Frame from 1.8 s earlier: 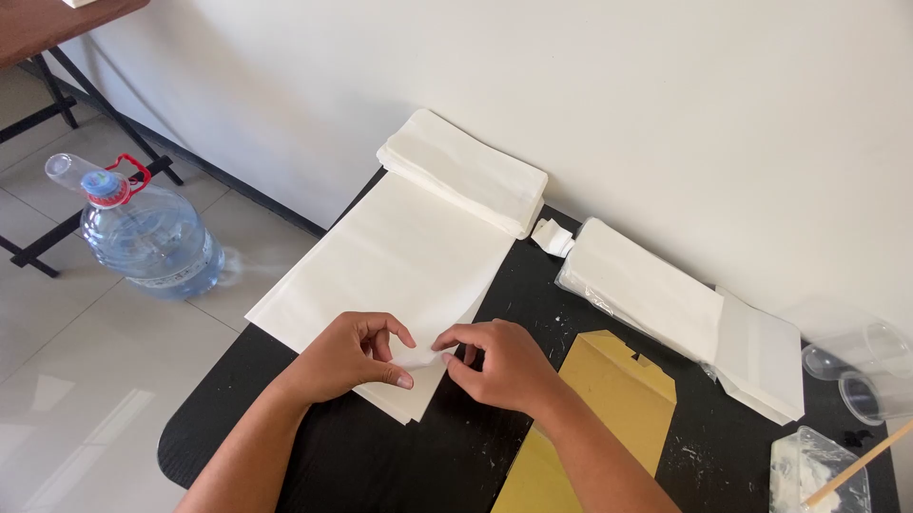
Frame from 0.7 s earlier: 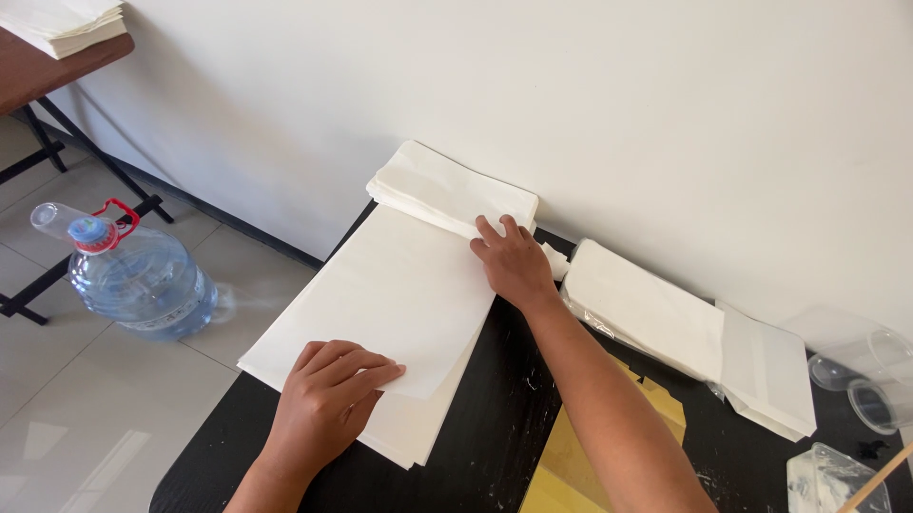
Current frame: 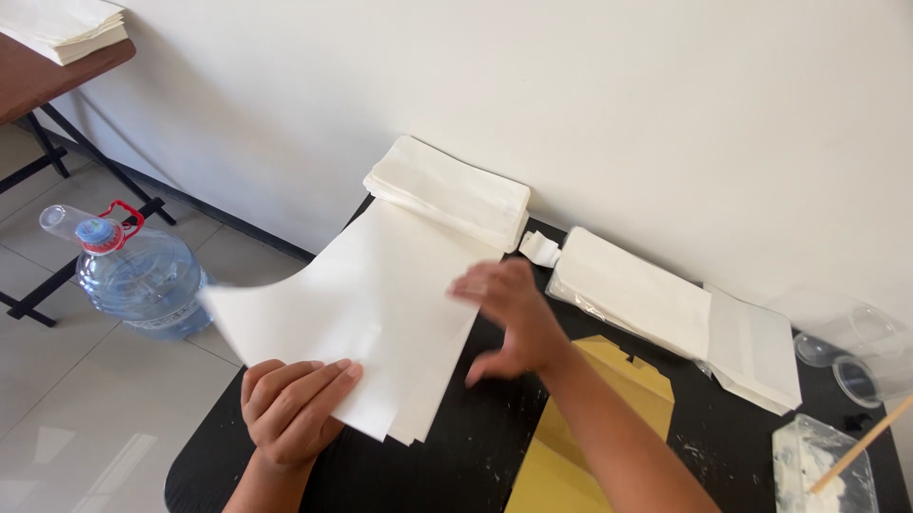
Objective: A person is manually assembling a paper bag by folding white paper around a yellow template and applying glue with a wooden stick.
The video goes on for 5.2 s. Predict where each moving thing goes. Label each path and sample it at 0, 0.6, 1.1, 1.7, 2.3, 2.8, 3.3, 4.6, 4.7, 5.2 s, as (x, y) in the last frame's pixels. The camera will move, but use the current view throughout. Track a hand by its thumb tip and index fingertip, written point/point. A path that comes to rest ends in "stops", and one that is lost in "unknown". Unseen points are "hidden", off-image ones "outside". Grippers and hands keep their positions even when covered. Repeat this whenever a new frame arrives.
white paper sheet: (364, 321) outside outside outside (628, 483) (632, 466) (638, 470) (661, 476) (675, 480) (618, 430)
yellow cardboard template: (592, 445) (592, 445) (592, 445) (592, 445) (592, 445) (592, 445) outside (586, 504) (607, 490) outside
right hand: (469, 386)/(448, 297) outside outside outside outside/(683, 508) outside outside (664, 452)/(669, 411) (680, 452)/(685, 417) (679, 450)/(681, 408)

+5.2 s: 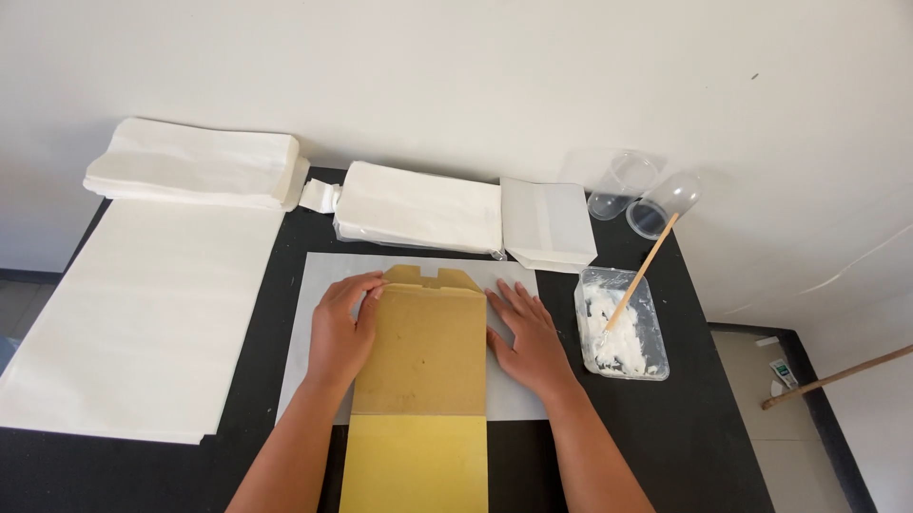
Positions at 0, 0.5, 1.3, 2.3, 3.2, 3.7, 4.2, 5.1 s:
left hand: (377, 289)/(387, 284) (381, 291)/(387, 289) (376, 298)/(383, 297) (383, 300)/(386, 298) (389, 299)/(393, 298) stops

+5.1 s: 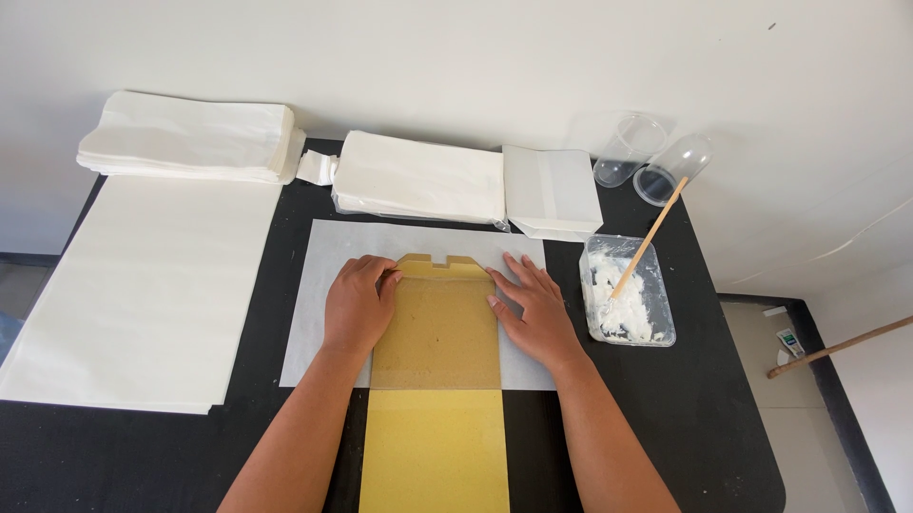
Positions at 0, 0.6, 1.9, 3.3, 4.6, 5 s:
white paper sheet: (419, 305) (419, 305) (420, 306) (390, 306) stops
left hand: (394, 274)/(395, 273) (394, 274)/(395, 274) (447, 317)/(441, 279) (447, 322)/(439, 280) (503, 264)/(493, 228) (502, 372)/(500, 332)
right hand: (489, 297)/(488, 273) (489, 295)/(487, 271) (519, 302)/(556, 269) (463, 333)/(456, 305) (469, 411)/(486, 363) (470, 411)/(483, 366)

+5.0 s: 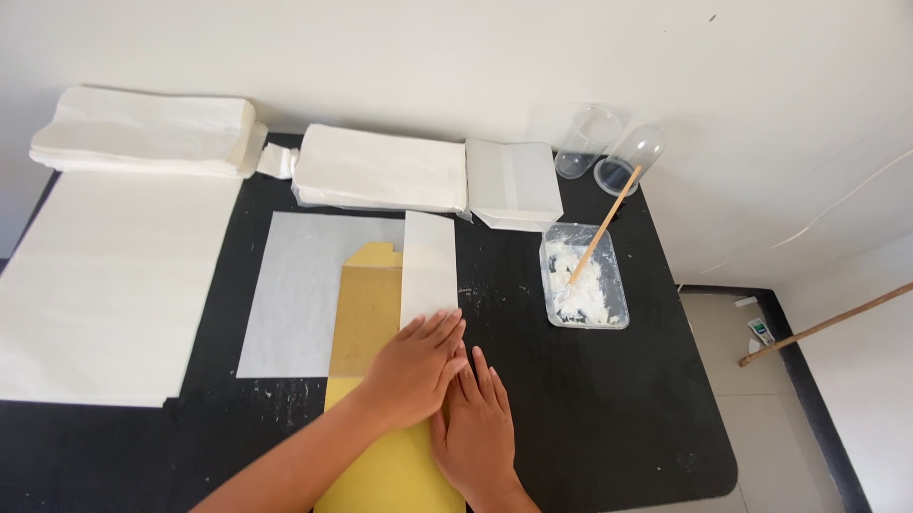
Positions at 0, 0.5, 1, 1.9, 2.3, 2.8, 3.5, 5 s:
white paper sheet: (357, 295) (358, 295) (356, 295) (352, 295) (359, 293) (386, 294) (395, 296) (399, 297)
left hand: (463, 359)/(463, 321) (474, 265)/(460, 226) (411, 363)/(426, 339) (391, 363)/(410, 350) (329, 310)/(270, 269) (352, 312)/(308, 251) (324, 305)/(334, 319) (397, 342)/(398, 343)
right hand: (431, 398)/(444, 354) (433, 397)/(450, 351) (427, 400)/(448, 351) (404, 270)/(408, 240) (408, 269)/(411, 238) (407, 268)/(411, 239) (408, 269)/(411, 239) (415, 273)/(413, 240)

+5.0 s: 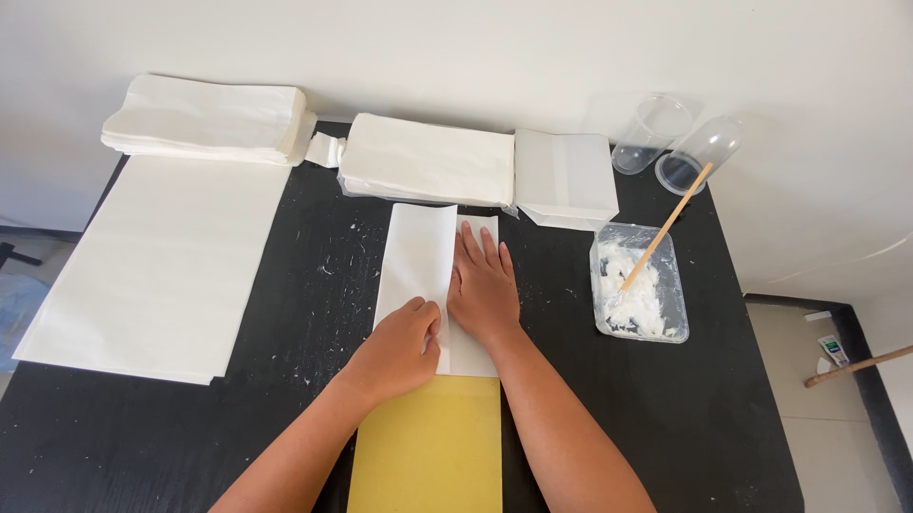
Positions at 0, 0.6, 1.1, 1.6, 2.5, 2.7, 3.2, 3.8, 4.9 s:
left hand: (433, 340)/(435, 341) (447, 344)/(437, 293) (458, 347)/(439, 283) (431, 244)/(411, 214) (405, 238)/(398, 223) (436, 244)/(401, 264) (432, 307)/(398, 257) (421, 281)/(398, 241) (404, 451)/(376, 387)

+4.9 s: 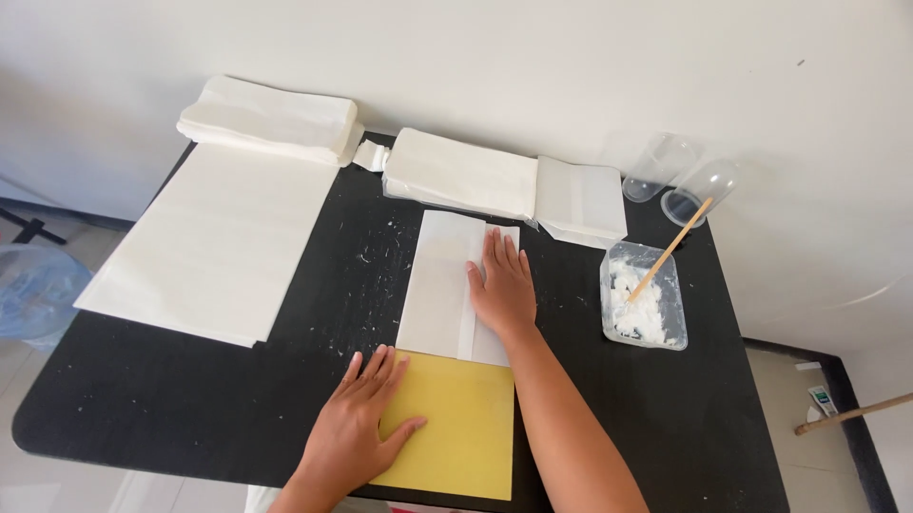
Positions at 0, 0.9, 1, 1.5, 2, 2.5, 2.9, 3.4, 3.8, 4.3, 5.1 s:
white paper sheet: (461, 288) (502, 321) (504, 319) (503, 315) (503, 315) (503, 314) (502, 314) (501, 308) (471, 305) stops
yellow cardboard template: (451, 379) (490, 415) (491, 413) (498, 406) stops
left hand: (424, 420)/(404, 358) (462, 435)/(451, 365) (464, 386)/(462, 337) (495, 284)/(472, 250) (482, 338)/(458, 300) (476, 409)/(461, 362) (513, 379)/(475, 300) (446, 333)/(495, 307) (502, 380)/(483, 340) (522, 371)/(514, 346) (516, 363)/(520, 341)
right hand: (473, 264)/(489, 233) (516, 298)/(535, 267) (516, 298)/(535, 267) (511, 288)/(526, 261) (513, 290)/(526, 261) (515, 291)/(527, 258) (515, 288)/(529, 258) (521, 291)/(529, 260) (519, 291)/(528, 258) (525, 283)/(531, 254) (660, 265)/(663, 261)

